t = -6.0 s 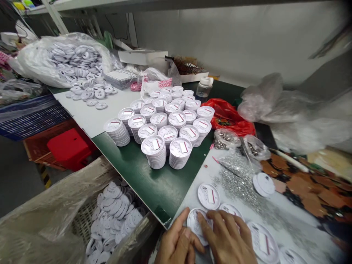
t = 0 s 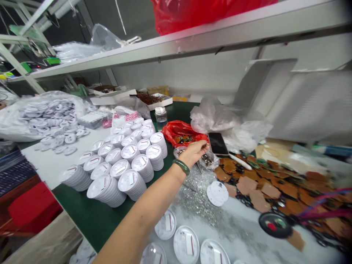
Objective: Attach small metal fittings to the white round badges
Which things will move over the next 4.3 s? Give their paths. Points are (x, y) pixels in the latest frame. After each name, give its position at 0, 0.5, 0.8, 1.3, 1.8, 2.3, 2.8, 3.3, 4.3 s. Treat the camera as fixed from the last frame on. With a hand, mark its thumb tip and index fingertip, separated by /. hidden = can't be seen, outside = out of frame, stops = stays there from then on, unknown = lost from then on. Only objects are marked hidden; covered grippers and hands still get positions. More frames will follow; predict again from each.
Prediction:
handful of small metal fittings: hidden (203, 152) (176, 204) (150, 229) (150, 229) (148, 236) (145, 245) (125, 240) (126, 243)
left hand: (205, 135)/(206, 136) (204, 141)/(206, 142) (171, 190)/(186, 190) (144, 213)/(157, 207) (149, 211)/(157, 209) (149, 220)/(156, 221) (152, 225)/(161, 222) (128, 222)/(138, 218) (125, 226)/(138, 222)

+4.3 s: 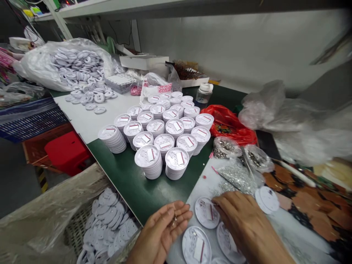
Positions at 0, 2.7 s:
left hand: (174, 205)/(181, 203) (185, 248)/(192, 255)
right hand: (222, 205)/(213, 207) (203, 237)/(195, 241)

